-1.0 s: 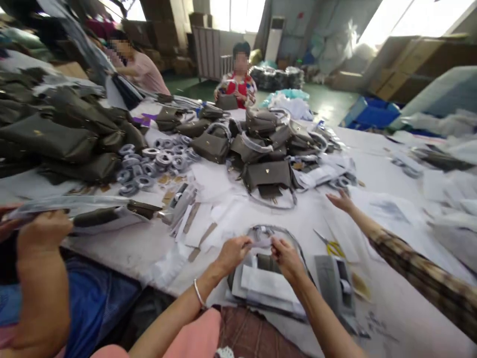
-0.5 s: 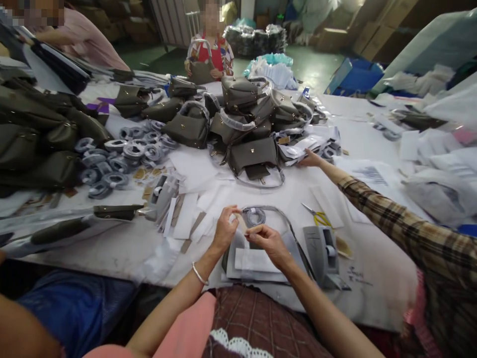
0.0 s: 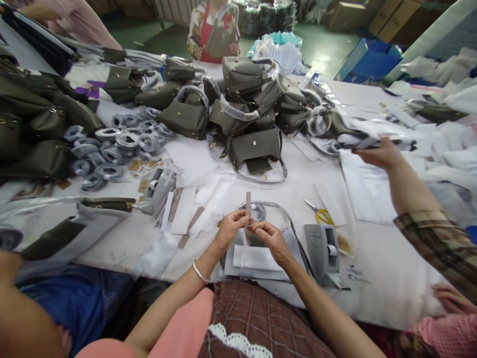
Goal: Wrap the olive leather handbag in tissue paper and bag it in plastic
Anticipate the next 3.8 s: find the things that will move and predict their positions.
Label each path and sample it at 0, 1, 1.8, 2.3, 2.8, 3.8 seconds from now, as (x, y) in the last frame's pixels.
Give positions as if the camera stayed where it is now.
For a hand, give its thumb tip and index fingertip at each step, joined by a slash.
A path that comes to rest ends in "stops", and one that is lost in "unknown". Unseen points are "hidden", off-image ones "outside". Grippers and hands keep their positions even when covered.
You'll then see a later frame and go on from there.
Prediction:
brown paper strip: (248, 208) (238, 220) hidden hidden hidden hidden
white paper strip: (248, 221) (254, 227) (257, 220) (262, 223) (261, 224) (254, 202)
left hand: (250, 218)/(251, 215) (240, 219)/(241, 222) (250, 211)/(250, 202) (250, 210)/(252, 207) (251, 212)/(253, 207) (253, 201)/(248, 209)
right hand: (256, 230)/(255, 230) (255, 217)/(254, 219) (262, 225)/(264, 226) (260, 222)/(259, 224) (263, 224)/(258, 226) (258, 210)/(252, 210)

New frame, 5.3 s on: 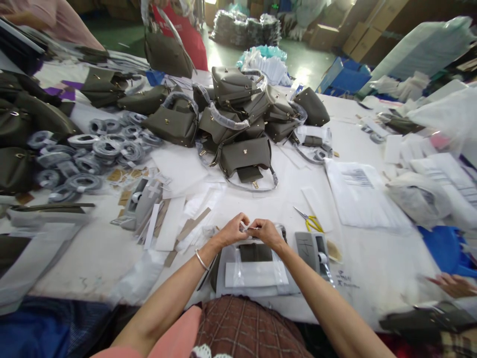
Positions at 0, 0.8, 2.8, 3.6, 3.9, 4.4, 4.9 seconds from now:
coiled strap in plastic wrap: (249, 232) (246, 233) (239, 225) stops
left hand: (250, 235)/(248, 225) (247, 234)/(247, 225) (243, 224)/(240, 218) (245, 226)/(237, 219) stops
right hand: (248, 231)/(250, 232) (248, 229)/(245, 230) (252, 243)/(248, 247) (334, 277)/(332, 279) (335, 286)/(332, 289) (339, 305)/(340, 311) (306, 304)/(309, 311)

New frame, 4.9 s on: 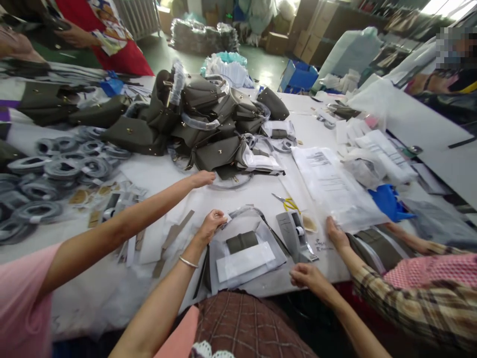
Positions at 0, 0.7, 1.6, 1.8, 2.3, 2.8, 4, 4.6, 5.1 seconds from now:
olive handbag wrapped in white tissue: (243, 254) (243, 254) (243, 254) (243, 254) (243, 254) (243, 255) (265, 155) stops
coiled strap in plastic wrap: (224, 221) (229, 222) (236, 224) (236, 221) (227, 215) (226, 217) hidden hidden hidden
left hand: (228, 220)/(221, 215) (230, 223)/(224, 219) (232, 224)/(229, 220) (231, 219)/(229, 218) (216, 208)/(218, 206) (216, 216)/(212, 211) (230, 173)/(233, 168) (194, 189)/(195, 185) (201, 149)/(199, 154)
right hand: (290, 274)/(294, 280) (230, 223)/(235, 230) (231, 228)/(235, 223) (230, 225)/(236, 223) (230, 222)/(229, 219) (268, 282)/(269, 288) (272, 195)/(272, 194) (230, 225)/(228, 214) (232, 225)/(229, 214)

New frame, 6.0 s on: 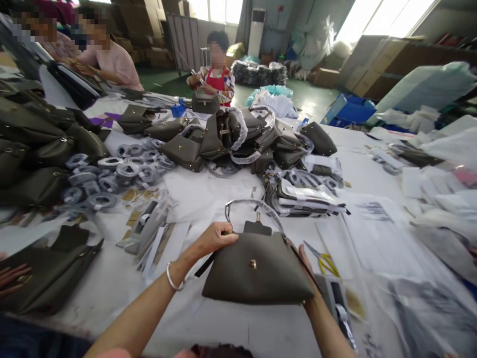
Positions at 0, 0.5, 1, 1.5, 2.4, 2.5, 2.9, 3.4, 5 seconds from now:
olive leather handbag with gold clasp: (256, 266) (253, 298) (250, 302) (251, 294) (249, 296) (249, 295) (248, 293) (249, 297) hidden
left hand: (237, 239)/(223, 242) (237, 297)/(239, 283) (241, 341)/(249, 292) (240, 311)/(249, 290) (224, 315)/(246, 308) (220, 318)/(244, 312) (227, 335)/(251, 313) (228, 343)/(241, 330) (220, 274)/(230, 264)
right hand: (296, 247)/(282, 242) (285, 286)/(284, 275) (263, 305)/(261, 286) (261, 327)/(254, 294) (278, 318)/(256, 308) (278, 319)/(257, 308) (250, 317)/(248, 289) (246, 304)/(239, 289) unknown

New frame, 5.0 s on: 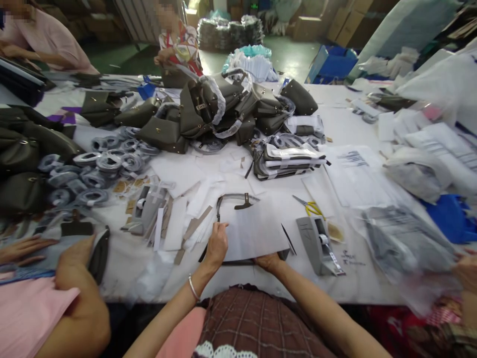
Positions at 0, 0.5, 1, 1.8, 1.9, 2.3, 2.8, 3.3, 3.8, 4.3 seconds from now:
white tissue paper sheet: (253, 232) (253, 234) (245, 235) (251, 231) (250, 232) (244, 224) (244, 223) (244, 224) (246, 224) (251, 230)
left hand: (222, 233)/(229, 224) (253, 260)/(258, 243) (248, 260)/(255, 252) (245, 254)/(253, 249) (241, 247)/(247, 245) (235, 233)/(235, 238) (236, 233)/(237, 237) (237, 234)/(237, 238) (242, 241)/(247, 239) (242, 255)/(255, 246)

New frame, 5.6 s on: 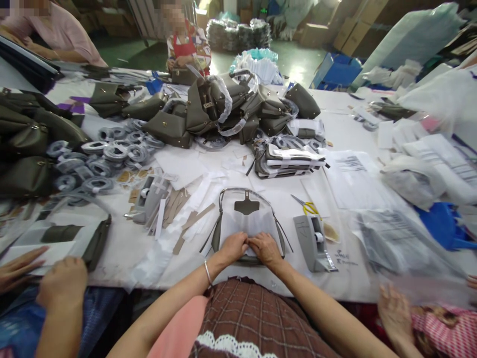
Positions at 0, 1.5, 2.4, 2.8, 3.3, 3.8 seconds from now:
white tissue paper sheet: (247, 227) (248, 234) (249, 239) (248, 240) (248, 249) (248, 249)
left hand: (247, 244)/(247, 243) (247, 231)/(245, 219) (248, 229)/(240, 225) (248, 229)/(240, 225) (240, 228)/(241, 226) (236, 231)/(242, 233)
right hand: (250, 242)/(248, 243) (247, 222)/(252, 220) (252, 220)/(256, 222) (255, 216)/(260, 202) (252, 228)/(248, 229) (246, 237)/(250, 233)

